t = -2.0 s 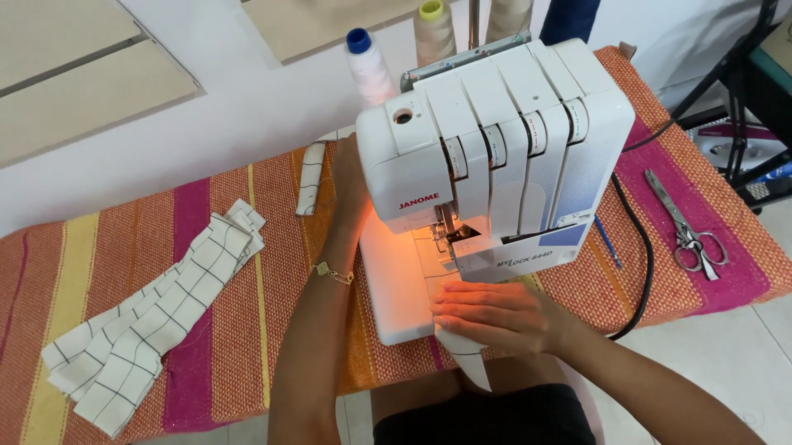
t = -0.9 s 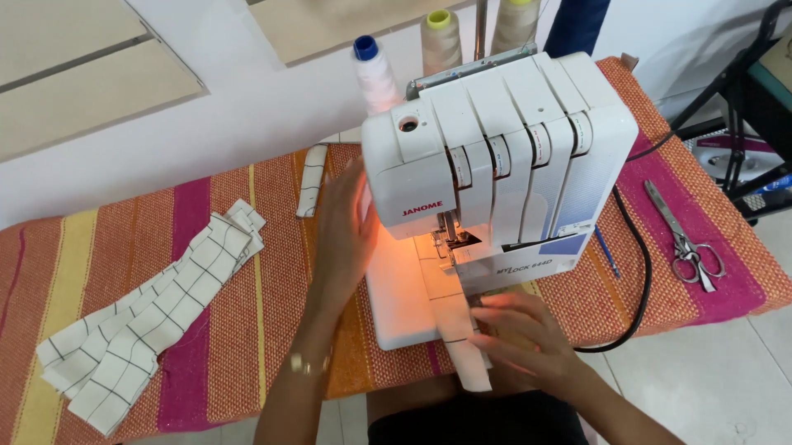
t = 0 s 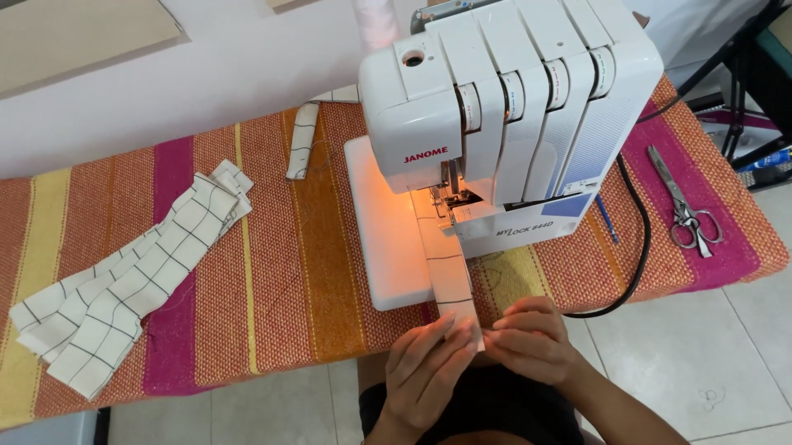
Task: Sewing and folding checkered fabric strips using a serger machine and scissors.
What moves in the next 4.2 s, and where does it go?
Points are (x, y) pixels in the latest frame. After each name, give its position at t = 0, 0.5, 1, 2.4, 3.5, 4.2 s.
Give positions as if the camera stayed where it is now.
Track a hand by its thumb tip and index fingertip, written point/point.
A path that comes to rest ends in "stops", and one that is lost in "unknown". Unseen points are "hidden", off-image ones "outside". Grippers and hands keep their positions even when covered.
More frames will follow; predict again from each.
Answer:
narrow folded checkered fabric strip: (445, 269) (446, 267) (450, 268) (445, 251) (443, 243) (441, 235)
left hand: (469, 344)/(471, 348) (466, 352)/(471, 348) (453, 344)/(458, 336) (416, 191)/(384, 211) (413, 171)/(427, 158) (375, 175)/(401, 168)
right hand: (481, 333)/(487, 343) (478, 346)/(486, 351) (485, 351)/(490, 351) (466, 337)/(456, 330) (462, 311)/(453, 302) (458, 286)/(449, 282)

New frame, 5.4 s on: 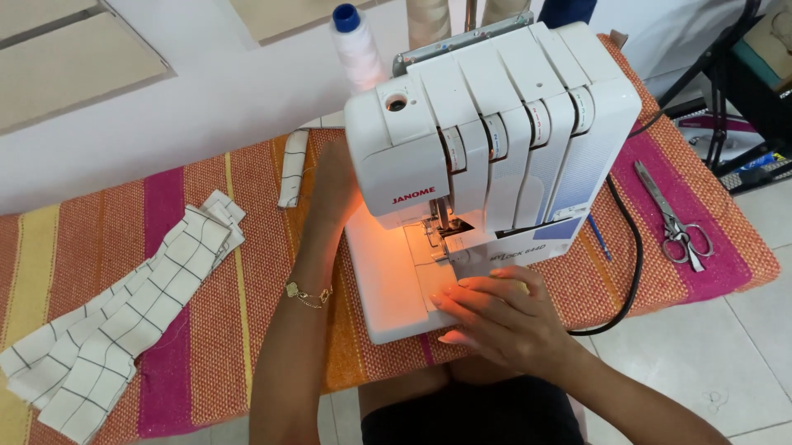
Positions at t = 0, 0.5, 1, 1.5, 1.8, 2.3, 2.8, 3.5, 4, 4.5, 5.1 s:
narrow folded checkered fabric strip: (431, 269) (428, 264) (423, 257) (420, 251) (419, 251) (424, 251) (417, 241) (405, 232) (292, 159) (290, 157) (287, 168)
left hand: (363, 169)/(346, 165) (370, 169)/(356, 157) (377, 164)/(368, 144) (385, 160)/(381, 130) (392, 154)/(391, 116) (422, 232)/(385, 260) (422, 245)/(395, 242) (415, 224)/(421, 187) (401, 217)/(412, 189) (369, 159)/(335, 155) (342, 135)/(335, 135)
right hand: (442, 330)/(440, 302) (439, 324)/(439, 294) (443, 314)/(434, 282) (444, 310)/(430, 262) (434, 310)/(425, 261) (464, 304)/(451, 269) (516, 291)/(520, 275) (471, 293)/(492, 276) (473, 288)/(478, 285) (481, 289)/(484, 285) (666, 241)/(688, 235)

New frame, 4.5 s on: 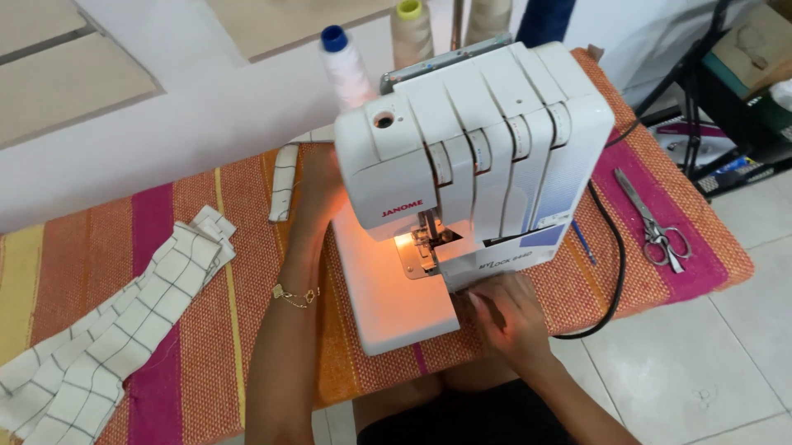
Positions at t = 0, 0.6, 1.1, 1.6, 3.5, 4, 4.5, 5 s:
narrow folded checkered fabric strip: (285, 173) (282, 186) (285, 234) (241, 226) hidden outside outside outside
metal scissors: (651, 226) (653, 224) (668, 252) (537, 337) hidden hidden hidden hidden
left hand: (363, 173)/(330, 171) (336, 150)/(329, 151) (236, 248)/(243, 254) (342, 302)/(345, 287) unknown
right hand: (478, 299)/(480, 295) (653, 246)/(673, 240) (655, 279)/(667, 228) (542, 376)/(513, 327) unknown

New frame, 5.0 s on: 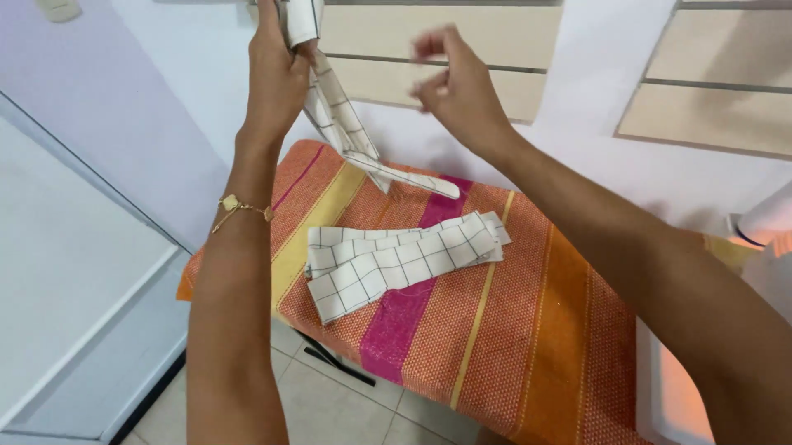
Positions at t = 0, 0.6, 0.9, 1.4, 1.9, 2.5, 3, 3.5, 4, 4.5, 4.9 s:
narrow folded checkered fabric strip: (337, 117) (324, 192) (330, 196) stops
wide checkered fabric strip: (402, 265) (409, 265) (397, 262) (428, 250) (470, 193) (572, 221) (486, 333) (493, 308) (501, 345) (538, 356) (556, 364)
left hand: (305, 50)/outside (381, 220)/(388, 202) (394, 249)/(396, 214) (405, 227)/(410, 222) (415, 240)/(427, 217) (398, 285)/(395, 277) (522, 316)/(530, 305) (382, 353)/(372, 344) (493, 351)/(499, 331) (525, 342)/(528, 310) (541, 351)/(537, 316)
right hand: (412, 94)/(412, 56) (403, 267)/(401, 250) (404, 243)/(403, 237) (454, 227)/(441, 206) (565, 69)/(569, 84) (776, 53)/(744, 86) (520, 322)/(495, 300) (605, 266)/(641, 269) (529, 331)/(559, 336) (536, 369)/(521, 340) (554, 364)/(544, 352)

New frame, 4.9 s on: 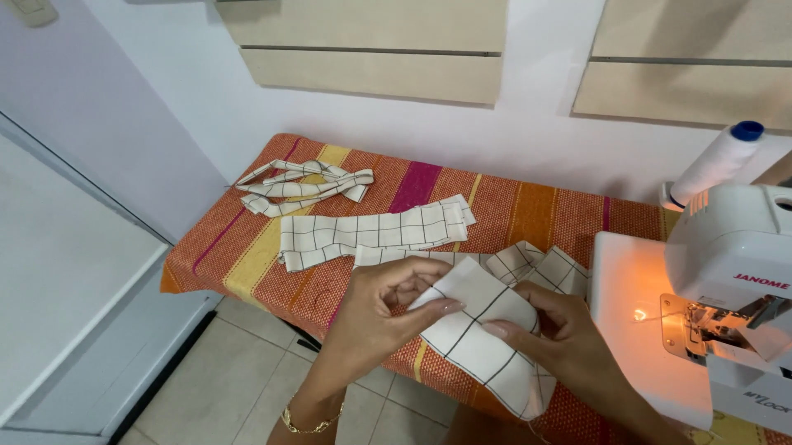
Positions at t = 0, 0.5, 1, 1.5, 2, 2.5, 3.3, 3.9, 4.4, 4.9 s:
wide checkered fabric strip: (483, 324) (470, 332) (480, 328) (477, 334) (483, 334) (502, 347) (491, 323) (494, 328) stops
left hand: (460, 309)/(460, 279) (448, 314)/(444, 281) (438, 351)/(440, 348) (437, 358)/(430, 365) (433, 307)/(452, 288) (468, 346)/(472, 338) (449, 323)/(449, 313) (459, 317)/(442, 319) (461, 320)/(441, 319) (468, 318)/(446, 319)
right hand: (486, 326)/(480, 317) (476, 346)/(480, 333) (539, 323)/(539, 348) (533, 330)/(530, 353) (475, 312)/(474, 322) (485, 346)/(501, 310) (477, 346)/(473, 338) (497, 352)/(508, 353) (502, 352)/(523, 359) (508, 354)/(532, 351)

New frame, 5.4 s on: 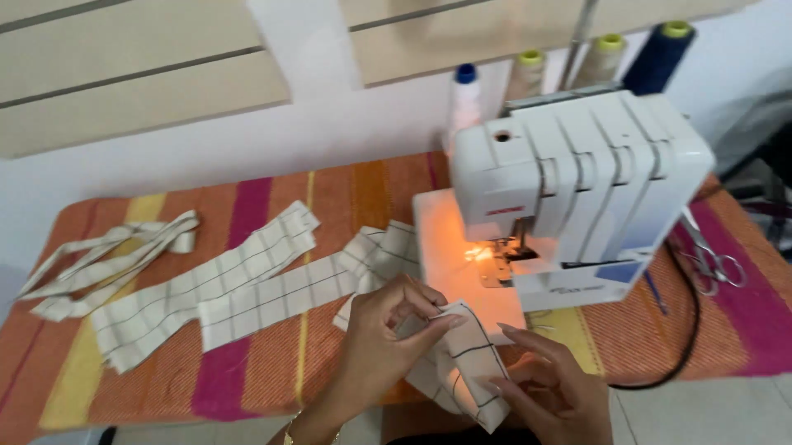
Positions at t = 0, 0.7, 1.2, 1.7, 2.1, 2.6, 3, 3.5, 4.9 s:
wide checkered fabric strip: (452, 352) (512, 330) (507, 317) (433, 311) (438, 316) (423, 260) (420, 255) (420, 250) (436, 289)
left hand: (459, 319)/(433, 320) (516, 289)/(516, 275) (506, 272)/(501, 271) (450, 136)/(515, 149) (446, 145)/(502, 137) (526, 321)/(526, 295) (513, 330)/(513, 302) (510, 327)/(520, 279) (460, 117)/(506, 121)
right hand: (489, 383)/(507, 327) (525, 362)/(527, 315) (533, 333)/(528, 317) (544, 325)/(524, 306) (544, 320)/(524, 302) (544, 313)/(527, 295) (546, 309)/(525, 291) (543, 307)/(528, 291) (539, 297)/(523, 283)

